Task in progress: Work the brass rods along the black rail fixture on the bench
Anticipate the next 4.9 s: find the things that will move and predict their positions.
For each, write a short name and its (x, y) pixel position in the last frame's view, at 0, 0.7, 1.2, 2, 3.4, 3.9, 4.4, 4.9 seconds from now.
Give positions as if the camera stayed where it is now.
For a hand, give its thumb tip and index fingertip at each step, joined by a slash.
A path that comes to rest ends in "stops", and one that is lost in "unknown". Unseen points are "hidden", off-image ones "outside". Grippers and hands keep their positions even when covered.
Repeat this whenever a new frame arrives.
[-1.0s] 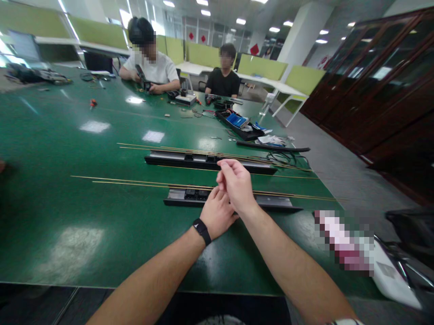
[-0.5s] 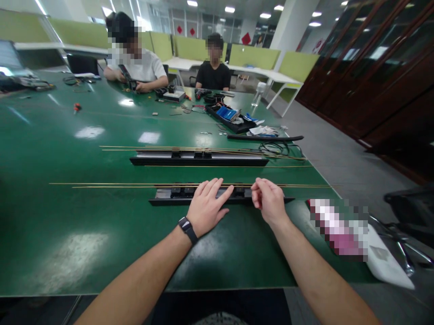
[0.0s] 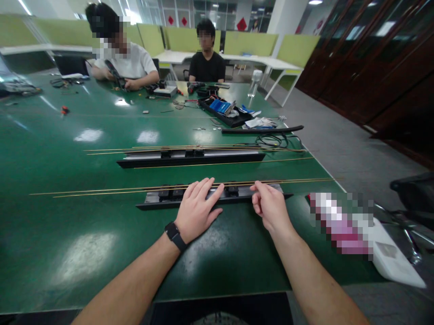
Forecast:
long thin brass rod: (202, 188) (203, 188) (200, 188) (198, 188) (190, 189) (187, 189) (182, 189) (176, 189)

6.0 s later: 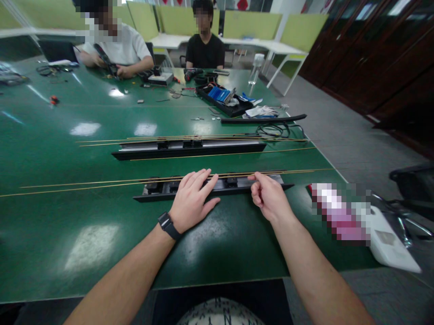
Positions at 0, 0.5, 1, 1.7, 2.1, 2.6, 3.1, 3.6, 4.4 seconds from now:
left hand: (217, 197)/(219, 177) (218, 197)/(216, 176) (198, 174)/(185, 162) (196, 174)/(184, 166) (199, 175)/(187, 166) (198, 185)/(191, 174) (204, 187)/(199, 175) (204, 187)/(198, 170) (188, 187)/(194, 168)

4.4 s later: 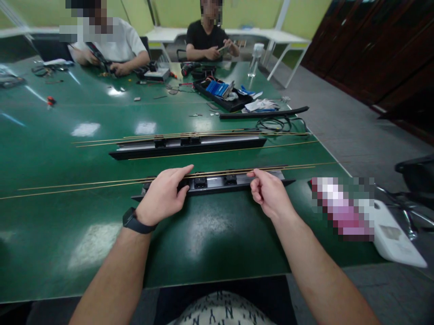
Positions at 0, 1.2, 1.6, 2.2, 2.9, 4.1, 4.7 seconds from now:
left hand: (186, 186)/(192, 166) (205, 186)/(200, 170) (186, 171)/(174, 164) (186, 170)/(178, 166) (196, 178)/(190, 169) (210, 183)/(210, 172) (214, 187)/(213, 171)

